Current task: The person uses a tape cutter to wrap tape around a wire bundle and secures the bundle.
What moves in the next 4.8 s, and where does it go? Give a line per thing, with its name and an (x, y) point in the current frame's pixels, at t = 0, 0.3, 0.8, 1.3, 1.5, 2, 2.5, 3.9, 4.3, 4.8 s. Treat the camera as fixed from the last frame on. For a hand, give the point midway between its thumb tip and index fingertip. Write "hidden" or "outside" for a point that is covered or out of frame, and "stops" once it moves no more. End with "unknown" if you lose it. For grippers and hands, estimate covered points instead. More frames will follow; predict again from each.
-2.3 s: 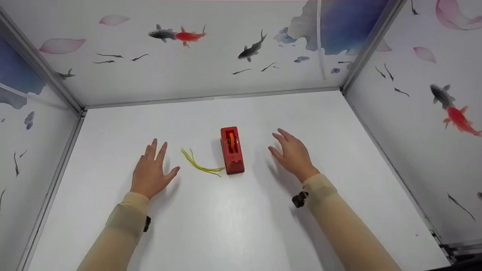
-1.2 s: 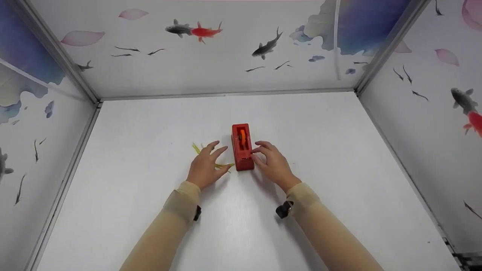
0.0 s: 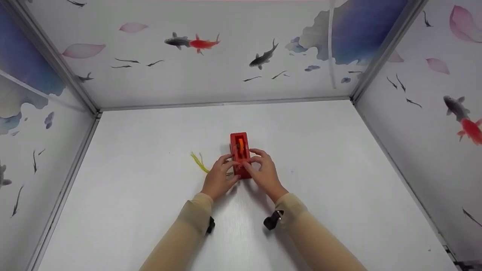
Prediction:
left hand: (244, 170) (243, 169) (243, 169) (243, 169) (243, 169) (244, 169) (243, 169) (240, 170) (224, 168) (210, 167)
right hand: (247, 164) (246, 163) (247, 161) (249, 166) (249, 168) (250, 172) (251, 177) (252, 182) stops

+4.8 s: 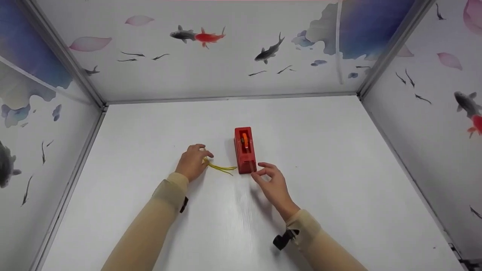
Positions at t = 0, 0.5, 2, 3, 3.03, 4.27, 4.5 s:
yellow wire bundle: (211, 166) (211, 165) (209, 166) (212, 176) (213, 177) (252, 172) (252, 170)
left hand: (215, 161) (212, 162) (209, 167) (213, 178) (213, 179) (250, 173) (251, 171)

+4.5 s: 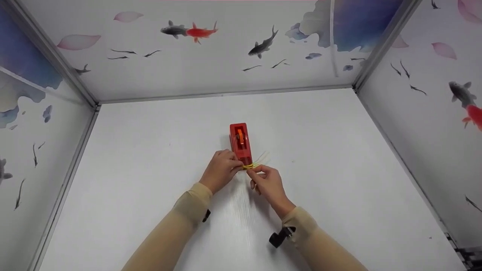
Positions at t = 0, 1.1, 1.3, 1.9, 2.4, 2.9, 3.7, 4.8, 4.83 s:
right hand: (251, 173) (254, 174) (260, 169) (252, 162) (250, 165) stops

